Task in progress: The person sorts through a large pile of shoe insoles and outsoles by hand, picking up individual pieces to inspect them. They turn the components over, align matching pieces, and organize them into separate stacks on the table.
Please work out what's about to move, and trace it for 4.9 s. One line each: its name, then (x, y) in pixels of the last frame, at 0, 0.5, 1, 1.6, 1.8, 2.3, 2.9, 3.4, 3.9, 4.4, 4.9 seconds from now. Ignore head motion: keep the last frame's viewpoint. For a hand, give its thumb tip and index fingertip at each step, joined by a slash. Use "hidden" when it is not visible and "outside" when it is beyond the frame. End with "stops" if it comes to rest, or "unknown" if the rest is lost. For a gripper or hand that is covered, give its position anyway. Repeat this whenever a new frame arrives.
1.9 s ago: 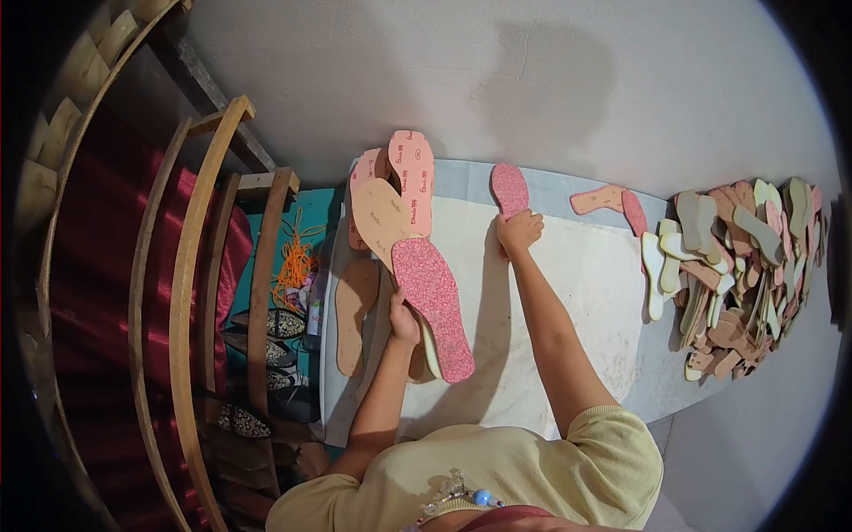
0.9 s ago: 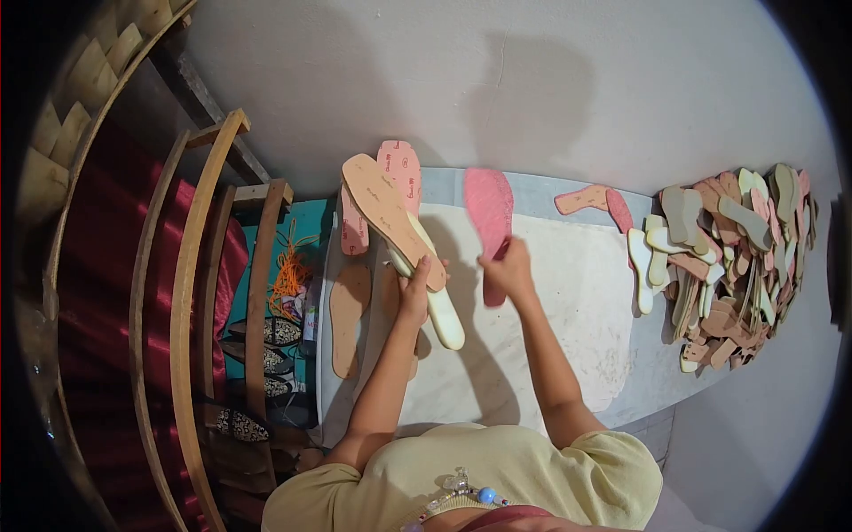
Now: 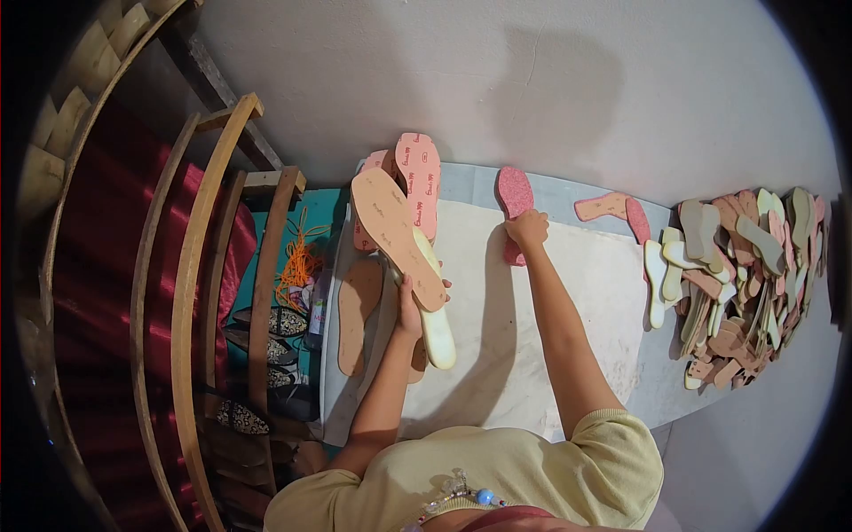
tan printed insole: (398, 237) (403, 234) (486, 291) (358, 315) (356, 308) (358, 302) hidden hidden hidden hidden hidden
cream insole with tan backing: (434, 317) (433, 325) (413, 342) (317, 386) (316, 388) (316, 371) (353, 310) (357, 306) (356, 307) (360, 314) (360, 314)
left hand: (403, 273)/(431, 259) (427, 281)/(435, 264) (409, 327)/(424, 315) (307, 376)/(311, 366) (301, 384)/(316, 372) (310, 372)/(302, 353) (364, 322)/(331, 300) (368, 318)/(336, 297) (362, 332)/(334, 312) (365, 325)/(346, 300) (377, 328)/(343, 297)
right hand: (510, 222)/(530, 218) (476, 233)/(493, 214) (460, 325)/(481, 305) (335, 345)/(359, 316) (333, 337)/(352, 303) (335, 334)/(359, 299) (418, 336)/(431, 319) (415, 341)/(439, 320) (407, 352)/(439, 327) (422, 356)/(449, 329) (524, 380)/(543, 362)

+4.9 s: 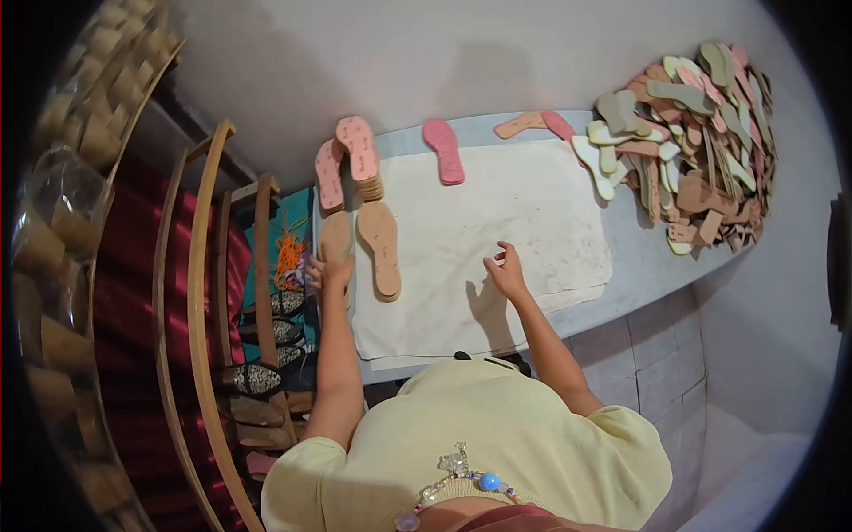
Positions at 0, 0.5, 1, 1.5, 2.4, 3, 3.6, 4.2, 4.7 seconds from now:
pink speckled insole with tan printed backing: (520, 124) (520, 124) (520, 124) (526, 121) (537, 125) (512, 146) (539, 170) (465, 216) (406, 230)
pink insole with brown backing: (559, 126) (559, 126) (559, 126) (559, 126) hidden hidden (565, 185) (492, 219) (426, 207)
white insole with tan backing: (592, 165) (592, 165) (592, 165) (583, 156) (560, 121) (555, 104) (568, 148) (489, 183) (422, 180)
left hand: (353, 259)/(321, 243) (487, 214)/(472, 197) (553, 162)/(548, 147) (518, 135)/(513, 121) (542, 141)/(540, 143) (534, 162)/(534, 167) (560, 189)/(553, 185) (479, 233)/(479, 218) (413, 249)/(414, 228)
right hand: (486, 260)/(499, 244) (574, 224)/(583, 214) (596, 160)/(602, 143) (585, 157)/(584, 144) (559, 130)/(566, 113) (556, 118)/(564, 96) (574, 164)/(555, 167) (504, 219)/(511, 195) (430, 263)/(436, 223)

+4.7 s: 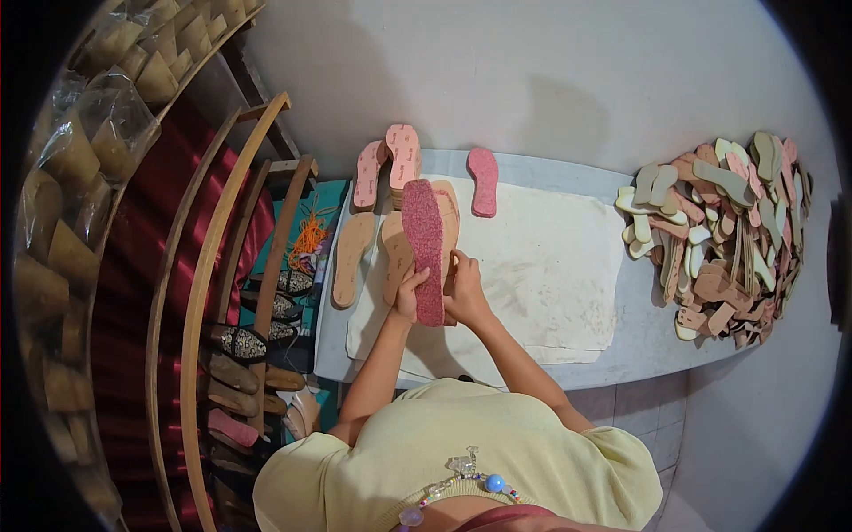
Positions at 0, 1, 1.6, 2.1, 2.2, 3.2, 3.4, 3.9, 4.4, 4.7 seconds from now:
pink speckled insole with tan printed backing: (425, 249) (412, 218) (390, 222) (381, 210) (383, 202) (483, 171) stops
pink insole with brown backing: (449, 233) (488, 173) (480, 167) (474, 159) (472, 154) hidden hidden hidden hidden hidden
white insole with tan backing: (453, 206) hidden (397, 183) (377, 170) (379, 162) (378, 208) (368, 208) (364, 188) (377, 182) (365, 182)
left hand: (425, 269)/(433, 249) (418, 240)/(422, 227) (396, 248)/(403, 238) (401, 231)/(396, 225) (406, 225)/(400, 221) (390, 233)/(378, 223) (387, 231)/(377, 225) (374, 185)/(377, 180) (385, 180)/(386, 177) (387, 193)/(370, 187)
right hand: (437, 286)/(454, 250) (481, 190)/(501, 188) (475, 186)/(495, 182) (462, 167)/(483, 157) (448, 174)/(462, 162) (475, 183)/(488, 180) (478, 180)/(488, 178) (425, 179)/(439, 174) (398, 179)/(406, 178) (414, 193)/(423, 182)

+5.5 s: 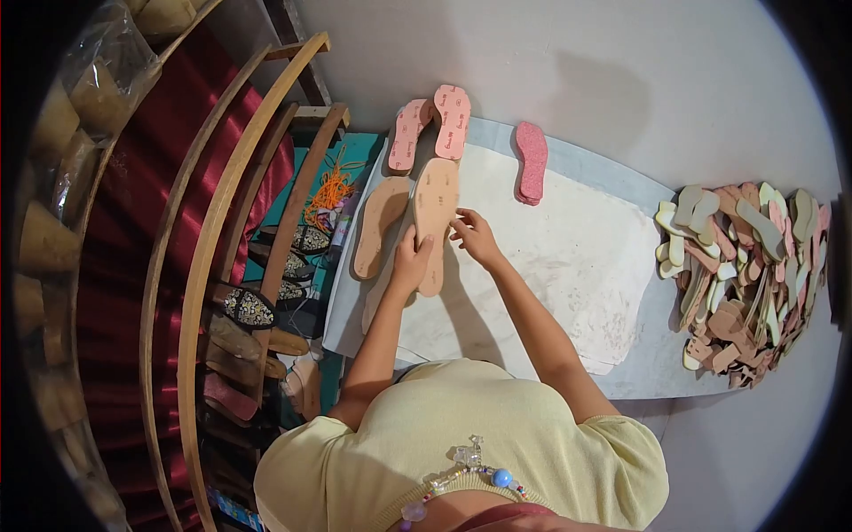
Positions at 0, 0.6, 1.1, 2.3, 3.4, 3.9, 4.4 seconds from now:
white insole with tan backing: (434, 222) (374, 211) (381, 212) (385, 220) stops
left hand: (432, 237)/(430, 228) (381, 231)/(354, 207) (386, 235)/(361, 212) (386, 235)/(359, 212) (639, 307)/(641, 293) (680, 259)/(683, 240) (685, 233)/(688, 216)
right hand: (454, 219)/(455, 212) (435, 231)/(433, 223) (442, 233)/(441, 226) (467, 248)/(465, 239) (694, 284)/(706, 276) (699, 249)/(714, 225) (695, 241)/(701, 217)

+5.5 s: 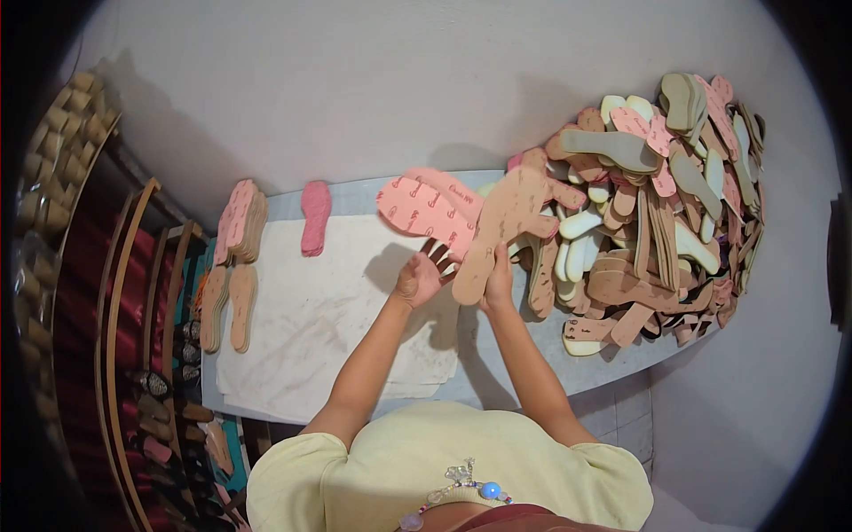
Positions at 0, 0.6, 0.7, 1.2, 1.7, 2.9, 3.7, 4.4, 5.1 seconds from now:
olive insole with tan backing: (498, 233) (361, 328) (337, 338) (242, 353) (209, 303) (221, 289) stops
pink printed insole with grey backing: (450, 203) (311, 289) (287, 302) (182, 351) (169, 368) (165, 359) (196, 247) (225, 212) (224, 210)
pink printed insole with grey backing: (415, 213) (284, 283) (265, 291) (170, 339) (160, 357) (162, 346) (197, 296) (207, 289) (205, 288)
left hand: (416, 252)/(448, 238) (320, 304)/(321, 284) (296, 313)/(297, 298) (188, 348)/(187, 339) (170, 365)/(176, 358) (172, 359)/(180, 351) (176, 294)/(196, 290) (186, 287)/(207, 287) (185, 288)/(204, 284)
right hand: (498, 242)/(481, 236) (351, 330)/(357, 331) (320, 340)/(331, 339) (222, 361)/(242, 351) (193, 314)/(206, 294) (188, 314)/(202, 292) (204, 271)/(219, 266) (228, 218)/(244, 208) (230, 219)/(245, 208)

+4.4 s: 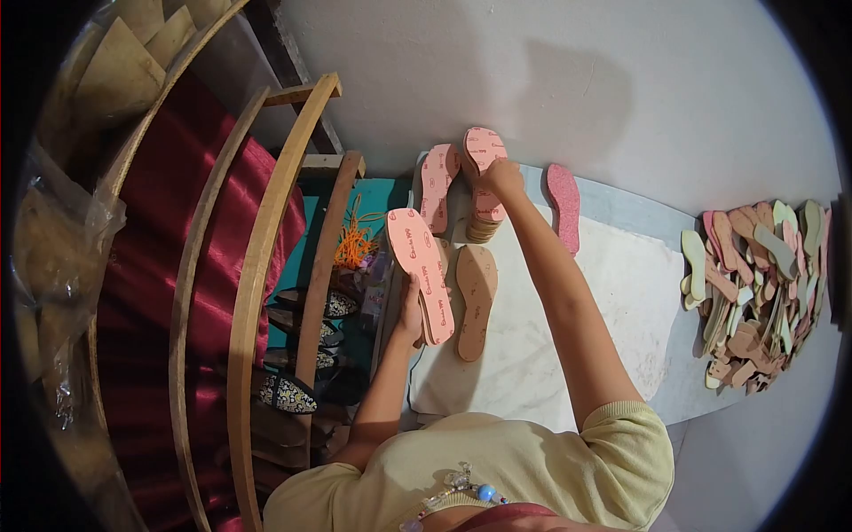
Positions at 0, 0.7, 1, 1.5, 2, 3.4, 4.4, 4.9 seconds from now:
pink printed insole with grey backing: (422, 271) (420, 271) (420, 272) (436, 239) (454, 219) (485, 174) hidden hidden
pink printed insole: hidden hidden hidden (413, 241) (440, 266) (422, 255) (486, 173) (486, 166)
left hand: (410, 273)/(436, 273) (407, 274)/(435, 269) (409, 274)/(435, 270) (439, 254)/(432, 246) (457, 261)/(455, 251) (418, 260)/(424, 243) (471, 275)/(452, 228) (456, 277)/(448, 244)
right hand: (476, 179)/(498, 173) (474, 181)/(495, 173) (474, 183)/(497, 173) (441, 265)/(449, 224) (452, 252)/(474, 207) (473, 161)/(496, 152) (473, 187)/(503, 164) (471, 167)/(500, 148)

